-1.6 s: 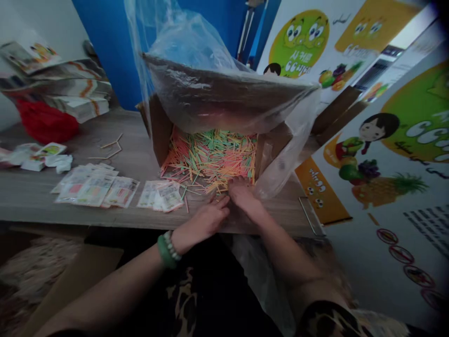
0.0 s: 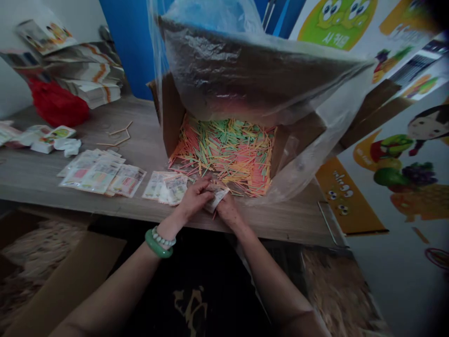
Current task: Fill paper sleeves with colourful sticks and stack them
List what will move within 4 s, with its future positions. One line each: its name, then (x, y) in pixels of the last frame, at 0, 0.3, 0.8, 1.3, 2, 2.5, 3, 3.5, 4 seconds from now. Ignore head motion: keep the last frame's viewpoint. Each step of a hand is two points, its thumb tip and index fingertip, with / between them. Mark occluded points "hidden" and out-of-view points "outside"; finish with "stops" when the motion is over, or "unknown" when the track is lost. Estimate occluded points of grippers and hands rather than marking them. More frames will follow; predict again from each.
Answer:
printed paper sleeve: (216, 198) (204, 189) (206, 197) (192, 204) (190, 207) (192, 204) stops
small bunch of colourful sticks: hidden (219, 186) (216, 190) (210, 192) (207, 192) (214, 190) (212, 187) (199, 186) (194, 190)
left hand: (211, 195)/(214, 194) (200, 187)/(204, 186) (203, 198)/(205, 195) (196, 194)/(195, 200) (196, 196)/(198, 200) (193, 197)/(194, 204) (197, 200)/(188, 210) (197, 202)/(192, 209) (199, 203)/(191, 212)
right hand: (205, 194)/(202, 185) (212, 187)/(208, 183) (209, 191)/(208, 191) (209, 194)/(207, 191) (208, 193)/(206, 194) (214, 180)/(213, 185) (215, 174)/(213, 178) (205, 172)/(202, 176) (198, 178)/(196, 181)

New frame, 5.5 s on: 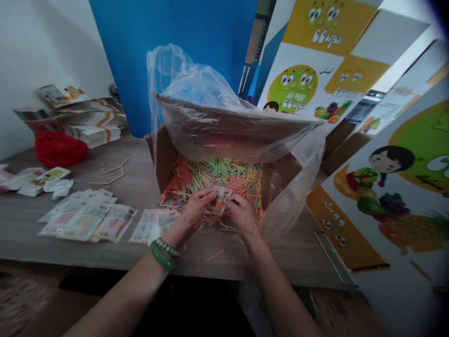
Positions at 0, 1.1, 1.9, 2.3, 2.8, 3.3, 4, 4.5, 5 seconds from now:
printed paper sleeve: (219, 200) (101, 224) (108, 222) stops
left hand: (221, 193)/(221, 193) (139, 214)/(136, 217) (185, 247)/(181, 247) (193, 239)/(196, 237) (195, 238)/(196, 241) (197, 247)/(202, 248) (186, 257)/(188, 251) (185, 258)/(187, 256) (185, 266)/(188, 267)
right hand: (227, 198)/(227, 204) (212, 240)/(208, 243) (220, 244)/(212, 239) (214, 238)/(212, 239) (209, 238)/(206, 238) (206, 248)/(203, 251) (201, 255)/(188, 253) (186, 275)/(186, 251) (193, 272)/(195, 273)

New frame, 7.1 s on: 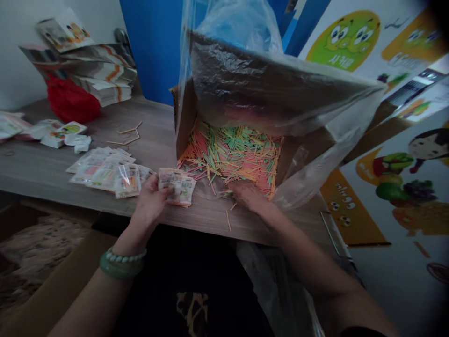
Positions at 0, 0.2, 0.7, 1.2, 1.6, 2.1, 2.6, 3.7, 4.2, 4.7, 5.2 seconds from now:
printed paper sleeve: hidden (178, 191) (182, 196) (181, 198) (181, 201) (181, 207) (188, 209) (190, 211) (191, 210) (200, 188) (186, 193)
small bunch of colourful sticks: hidden hidden (251, 173) (236, 184) (210, 199) (205, 200) (205, 187) (201, 194) (193, 197) (205, 180) hidden
right hand: (234, 191)/(230, 194) (235, 183)/(233, 186) (244, 174)/(243, 176) (231, 180)/(228, 182) (204, 199)/(203, 198) (204, 200)/(201, 204) (213, 172)/(209, 179) (206, 182)/(206, 187) (194, 185)/(196, 192) (209, 183)/(206, 176) (187, 200)/(189, 206)

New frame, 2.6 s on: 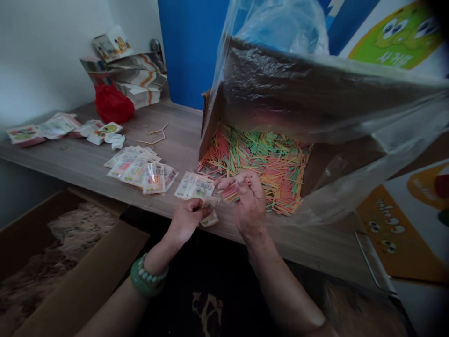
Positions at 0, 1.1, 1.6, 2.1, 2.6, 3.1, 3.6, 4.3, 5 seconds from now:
printed paper sleeve: (208, 212) (211, 213) (213, 213) (223, 191) (208, 195) (163, 173) hidden hidden hidden
small bunch of colourful sticks: (231, 192) (223, 198) (216, 201) (228, 184) hidden hidden hidden hidden hidden
thick stack of filled sleeves: (138, 170) (138, 170) (138, 170) (138, 170) (138, 170) (138, 170) (150, 171) (137, 181) (140, 181)
left hand: (214, 208)/(202, 215) (218, 212)/(208, 219) (218, 208)/(215, 220) (223, 187)/(221, 195) (208, 187)/(209, 198) (160, 164)/(160, 171) (136, 160)/(130, 168) (126, 187)/(129, 167) (134, 203)/(141, 171)
right hand: (240, 177)/(235, 183) (230, 186)/(228, 191) (218, 189)/(218, 195) (232, 188)/(228, 180) (209, 202)/(210, 208) (167, 187)/(169, 186) (158, 179)/(168, 182) (152, 187)/(154, 181) (145, 192)/(151, 168)

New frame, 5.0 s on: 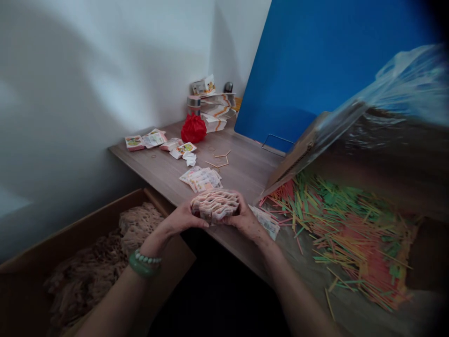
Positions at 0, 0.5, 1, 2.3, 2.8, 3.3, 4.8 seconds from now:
thick stack of filled sleeves: (215, 205) (217, 205) (170, 222) (115, 235) (109, 236) stops
thin stack of filled sleeves: (201, 179) (201, 179) (201, 179) (201, 179) (201, 179) (201, 179) (208, 185)
left hand: (212, 228)/(218, 196) (220, 230)/(219, 200) (174, 242)/(172, 213) (118, 240)/(117, 233) (110, 242)/(108, 238) (112, 222)/(114, 226) (206, 191)/(200, 180)
right hand: (220, 219)/(225, 194) (212, 218)/(214, 201) (160, 242)/(162, 218) (199, 218)/(197, 217) (200, 218)/(197, 216) (216, 205)/(215, 202) (205, 193)/(213, 179)

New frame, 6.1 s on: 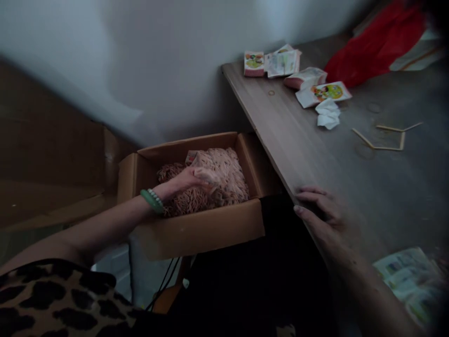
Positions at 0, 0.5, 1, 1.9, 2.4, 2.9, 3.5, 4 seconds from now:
thin stack of filled sleeves: (207, 178) (217, 197) (214, 188) (220, 187) (220, 187) hidden hidden hidden
left hand: (210, 184)/(212, 178) (216, 209)/(219, 206) (217, 205)/(216, 206) (196, 164)/(199, 161) unknown
right hand: (297, 204)/(293, 197) (294, 202)/(290, 199) (294, 202)/(290, 199) (294, 202)/(290, 199) (293, 200)/(288, 197) (337, 268)/(333, 250) outside/(446, 306) outside

